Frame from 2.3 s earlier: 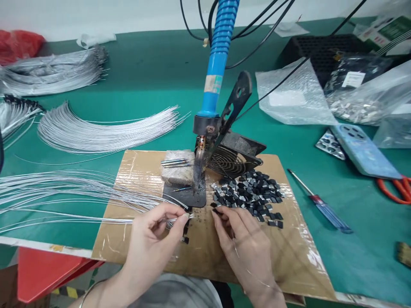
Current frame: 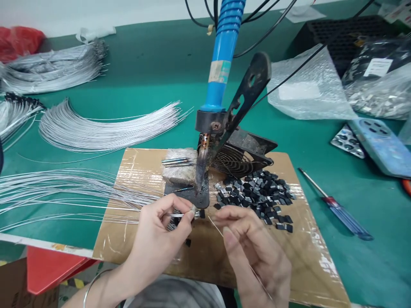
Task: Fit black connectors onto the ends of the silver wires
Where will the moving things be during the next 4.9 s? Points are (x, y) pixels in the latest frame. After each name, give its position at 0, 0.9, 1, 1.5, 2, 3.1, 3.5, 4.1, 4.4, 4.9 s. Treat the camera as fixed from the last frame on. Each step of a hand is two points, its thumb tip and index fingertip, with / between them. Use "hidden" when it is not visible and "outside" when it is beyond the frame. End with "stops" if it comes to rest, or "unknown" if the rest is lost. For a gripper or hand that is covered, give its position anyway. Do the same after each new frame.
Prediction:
pair of silver wires: (96, 210) (97, 195) (97, 195) (97, 195) (95, 195) (93, 196) stops
small black connector: (200, 214) (198, 199) stops
thin solder wire: (243, 258) (236, 238) (235, 237) (234, 234) (234, 235) (232, 237) stops
left hand: (193, 213)/(193, 220) (193, 197)/(192, 204) stops
right hand: (228, 227)/(229, 250) (211, 210)/(216, 225) (211, 209)/(215, 224) (209, 208)/(214, 221) stops

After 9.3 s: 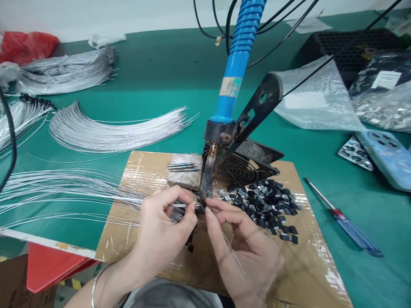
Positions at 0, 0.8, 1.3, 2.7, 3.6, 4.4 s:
right hand: (208, 216)/(211, 224) (208, 215)/(210, 223) (207, 216)/(210, 220) (216, 222)/(218, 234) (214, 220)/(216, 228) (214, 220)/(216, 231)

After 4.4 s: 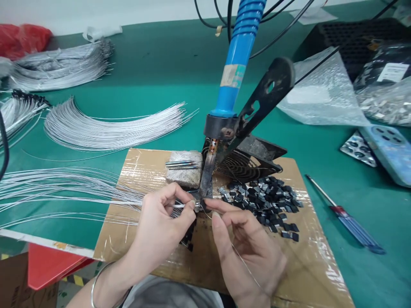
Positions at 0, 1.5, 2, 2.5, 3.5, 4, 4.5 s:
thin solder wire: (235, 249) (305, 240) (303, 240) (234, 265) (237, 268) (236, 276) (236, 281)
pair of silver wires: hidden (132, 135) (93, 122) (80, 238) (102, 235) (103, 238) (104, 247)
left hand: (195, 203)/(192, 211) (127, 137)/(130, 139) (83, 131)/(82, 134) (79, 233)/(78, 239) (107, 235)/(112, 239) (109, 238)/(114, 246) (112, 244)/(116, 252)
right hand: (213, 219)/(216, 230) (315, 227)/(285, 227) (316, 232)/(285, 232) (209, 250)/(199, 244) (204, 246)/(197, 247) (195, 257)/(198, 265) (193, 261)/(198, 275)

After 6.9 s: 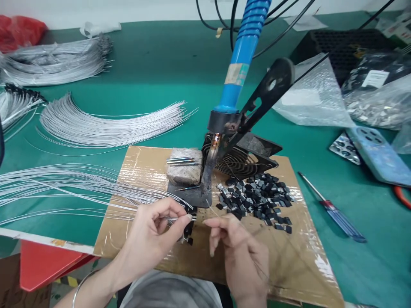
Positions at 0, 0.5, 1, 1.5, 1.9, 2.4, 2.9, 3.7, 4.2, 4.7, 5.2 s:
thin solder wire: (230, 231) (232, 242) (233, 240) (233, 240) (233, 240) (234, 241) (233, 240) (234, 240) (234, 234) (233, 241) (281, 247)
pair of silver wires: (100, 202) (101, 202) (102, 201) (101, 202) (100, 205) (101, 212) (100, 214) (101, 213) (101, 210) (100, 214) (102, 218)
left hand: (188, 216)/(185, 224) (191, 216)/(187, 229) (192, 221)/(188, 233) (191, 220)/(187, 231) (190, 218)/(189, 230) (192, 217)/(190, 231) (191, 215)/(191, 226) (191, 219)/(194, 228) (191, 220)/(193, 232) (191, 217)/(192, 228) (188, 213)/(190, 218)
right hand: (230, 223)/(208, 223) (199, 224)/(194, 219) (203, 223)/(196, 225) (204, 222)/(198, 225) (204, 220)/(198, 225) (203, 220)/(200, 227) (204, 219)/(196, 215) (203, 222)/(201, 222) (207, 222)/(204, 230) (205, 221)/(199, 223) (261, 219)/(241, 214)

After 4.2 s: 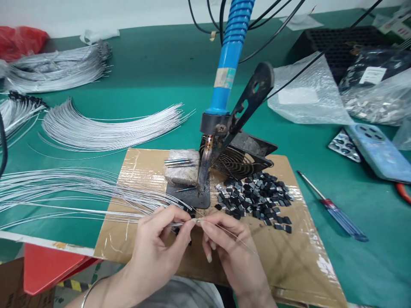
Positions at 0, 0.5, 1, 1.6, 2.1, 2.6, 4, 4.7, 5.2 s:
thin solder wire: (231, 234) (231, 241) (279, 247) (250, 273) (250, 264) (246, 258) (246, 255) (239, 243) (238, 242)
pair of silver wires: (100, 212) (99, 216) (101, 220) (100, 220) (98, 220) (98, 221) (97, 220) (101, 217) (102, 215)
small black connector: hidden hidden (230, 213) (215, 217) (214, 220) (208, 223) (210, 220) (201, 220) (200, 221)
left hand: (189, 221)/(191, 233) (188, 218)/(190, 229) (186, 214)/(188, 219) (186, 215)/(188, 220) (187, 216)/(189, 222) (187, 217)/(191, 224) (188, 216)/(189, 222) (192, 218)/(194, 229) (193, 219)/(192, 228)
right hand: (204, 222)/(201, 230) (202, 222)/(196, 224) (259, 219)/(239, 214) (220, 223)/(216, 218) (216, 221)/(215, 220) (211, 227)/(208, 224) (211, 222)/(210, 220) (204, 218)/(201, 216) (203, 216)/(201, 214)

